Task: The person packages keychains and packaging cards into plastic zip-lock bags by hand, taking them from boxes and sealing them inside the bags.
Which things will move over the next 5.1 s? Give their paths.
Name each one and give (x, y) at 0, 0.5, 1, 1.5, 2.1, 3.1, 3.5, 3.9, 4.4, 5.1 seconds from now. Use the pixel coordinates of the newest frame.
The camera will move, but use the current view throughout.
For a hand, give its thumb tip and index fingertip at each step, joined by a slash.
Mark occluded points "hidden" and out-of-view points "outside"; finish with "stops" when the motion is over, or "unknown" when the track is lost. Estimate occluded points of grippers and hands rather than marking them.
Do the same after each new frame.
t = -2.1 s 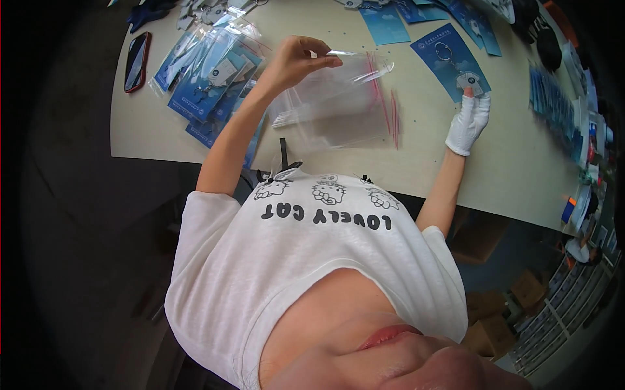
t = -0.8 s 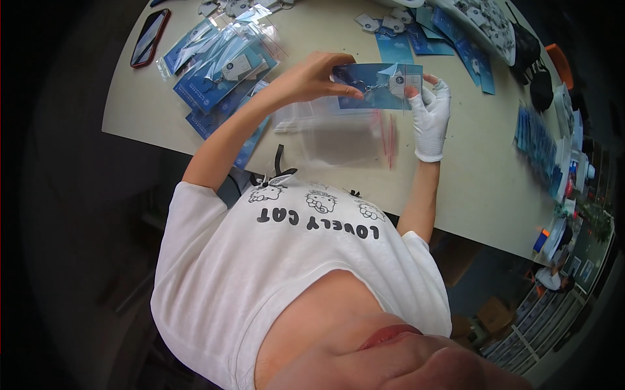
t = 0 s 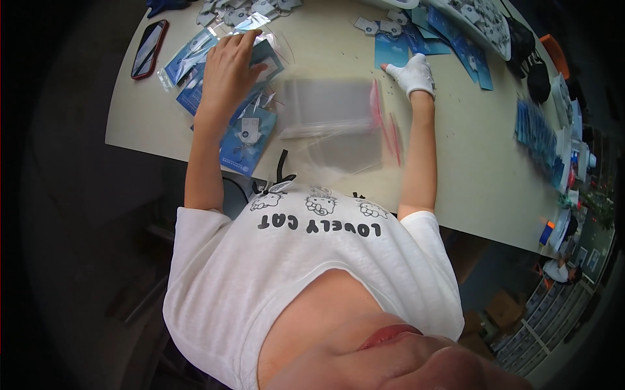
blue card with keychain: (249, 70) (248, 83) stops
clear plastic bag: (254, 66) (253, 79) stops
blue card with keychain: (393, 51) (426, 56) (397, 66) (392, 93) (419, 133) (428, 141) (408, 101) (379, 121) (333, 132) (265, 96)
clear plastic bag: hidden hidden hidden hidden (331, 113) (331, 123) (343, 124) (347, 129) (339, 131) (270, 92)
left hand: (272, 67)/(271, 35) (354, 80)/(358, 55) (406, 63)/(398, 61) (389, 92)/(383, 88) (352, 140)/(354, 117) (328, 110)/(328, 101) (346, 114)/(343, 110) (360, 122)/(355, 116) (355, 132)/(353, 113) (332, 89)/(339, 61)
right hand: (386, 64)/(416, 58) (447, 68)/(453, 69) (413, 89)/(405, 75) (407, 108)/(407, 97) (431, 146)/(452, 139) (433, 160)/(439, 156) (435, 114)/(435, 103) (412, 117)/(412, 100) (387, 126)/(381, 125) (428, 52)/(432, 37)

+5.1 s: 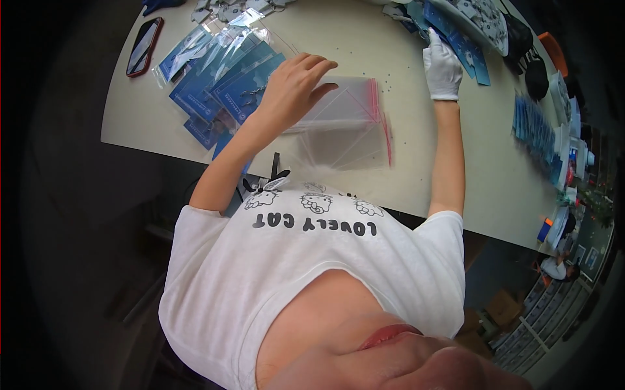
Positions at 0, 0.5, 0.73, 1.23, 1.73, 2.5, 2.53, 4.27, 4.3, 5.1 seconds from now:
blue card with keychain: (430, 23) (384, 97) (361, 104) (369, 107) (426, 104) (397, 112) (394, 113) (272, 99) stops
clear plastic bag: hidden hidden hidden hidden (336, 109) (339, 134) (339, 134) (277, 96) stops
blue card with keychain: hidden hidden hidden hidden hidden hidden hidden (378, 94) (375, 93) (424, 120)
left hand: (330, 83)/(337, 55) (357, 74)/(365, 74) (352, 92)/(358, 81) (349, 82)/(355, 78) (330, 124)/(320, 109) (349, 122)/(342, 119) (352, 123)/(344, 120) (368, 82)/(378, 95) (364, 85)/(374, 95) (347, 129)/(345, 104)
right hand: (427, 48)/(431, 33) (352, 120)/(360, 100) (394, 109)/(415, 91) (389, 123)/(398, 116) (438, 135)/(442, 131) (435, 111)/(436, 96) (433, 112)/(435, 96) (379, 110)/(381, 91) (378, 113)/(381, 94) (444, 140)/(446, 131)

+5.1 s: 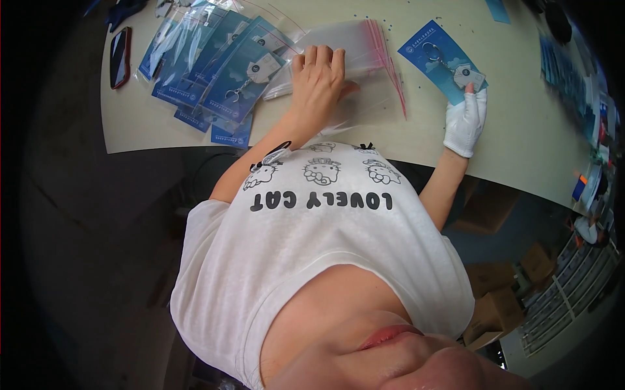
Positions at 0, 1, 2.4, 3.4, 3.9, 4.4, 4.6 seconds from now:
blue card with keychain: (441, 60) (421, 62) (199, 73) (212, 66) stops
clear plastic bag: (330, 58) (349, 85) (201, 66) (214, 59) stops
blue card with keychain: hidden hidden outside (410, 69) (364, 128) (438, 60) (439, 61)
left hand: (352, 80)/(343, 53) (360, 72)/(353, 70) (194, 41)/(183, 30) (402, 62)/(407, 54) (352, 125)/(373, 111) (361, 89)/(357, 62) (351, 82)/(352, 63)
right hand: (469, 83)/(470, 72) (455, 57)/(451, 42) (496, 7)/(501, 2) (456, 69)/(422, 50) (403, 103)/(380, 94) (457, 88)/(463, 80) (459, 90)/(463, 82)

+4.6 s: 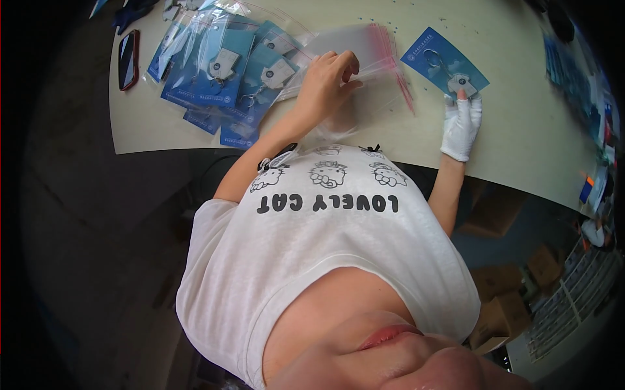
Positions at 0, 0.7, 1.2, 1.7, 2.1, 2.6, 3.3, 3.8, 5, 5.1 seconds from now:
blue card with keychain: (221, 68) (221, 68) (221, 68) (221, 68) (221, 68) (219, 73) (187, 70) (178, 78) hidden hidden
clear plastic bag: (223, 61) (223, 61) (223, 61) (223, 61) (223, 61) (221, 67) (188, 64) (180, 72) hidden hidden
blue card with keychain: (444, 63) (429, 60) (388, 71) (348, 112) (254, 82) (254, 84) (217, 82) (205, 97) hidden hidden
clear plastic bag: (347, 66) (351, 84) (361, 84) (348, 110) (255, 80) (255, 79) (219, 76) (208, 92) hidden hidden
large stack of bagged keychain cards: (225, 83) (225, 83) (225, 83) (225, 83) (227, 79) (227, 76) (195, 70) (183, 77) (179, 79) (176, 85)
left hand: (358, 86)/(358, 66) (358, 74)/(351, 75) (370, 73)/(362, 70) (357, 115)/(353, 81) (260, 118)/(201, 103) (273, 109)/(202, 97) (214, 101)/(149, 112) (191, 107)/(143, 107) (177, 105)/(155, 91) (173, 108)/(155, 94)
right hand: (464, 92)/(468, 84) (467, 70)/(463, 56) (424, 65)/(420, 46) (384, 99)/(378, 78) (301, 50)/(299, 38) (268, 59)/outside (232, 57)/outside (218, 72)/(207, 30) (212, 66)/(195, 44) (208, 69)/(189, 49)

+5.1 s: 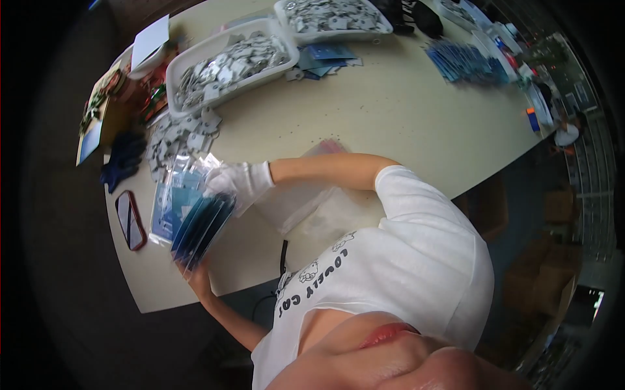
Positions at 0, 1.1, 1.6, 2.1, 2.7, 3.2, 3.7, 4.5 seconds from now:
large stack of bagged keychain cards: (202, 229) (435, 61) (433, 64) (441, 65) (437, 69) (446, 66) stops
small stack of bagged keychain cards: (176, 200) (176, 200) (176, 200) (176, 200) (176, 200) (176, 200) (215, 198) (213, 201)
left hand: (203, 248)/(183, 239) (407, 37)/(406, 32) (407, 36)/(405, 36) (420, 48)/(411, 39) (435, 62)/(429, 50) (209, 179)/(179, 165) (219, 219)/(184, 191) (217, 225)/(191, 208)
right hand: (231, 212)/(210, 198) (456, 79)/(453, 65) (445, 98)/(453, 66) (431, 74)/(442, 58) (438, 65)/(449, 60) (325, 90)/(315, 64) (207, 185)/(207, 175) (230, 177)/(212, 171)

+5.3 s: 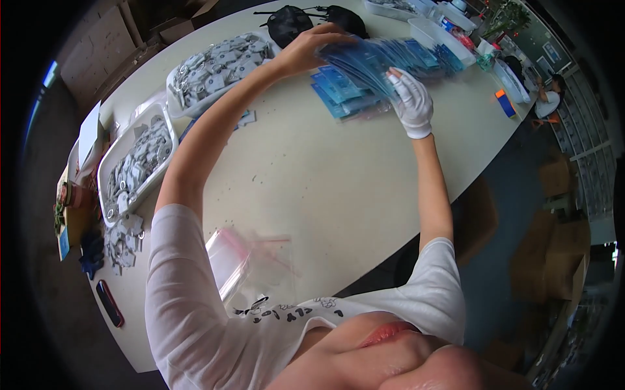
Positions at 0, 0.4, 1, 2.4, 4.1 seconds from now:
small stack of bagged keychain cards: (361, 66) (370, 68) (358, 83) stops
stack of empty clear bags: (234, 268) (234, 268) (222, 263) (240, 256) (239, 256)
loose pile of blue keychain cards: (195, 129) (195, 129) (195, 129) (251, 160) (239, 197)
blue card with keychain: hidden hidden hidden (255, 153) (287, 179)
left hand: (327, 62)/(355, 44) (319, 55)/(332, 41) (259, 296)/(218, 266) (244, 262)/(224, 237) (252, 261)/(227, 248)
right hand: (389, 94)/(384, 76) (402, 93)/(395, 68) (353, 88)/(355, 61) (253, 175)/(246, 147) (309, 201)/(308, 196)

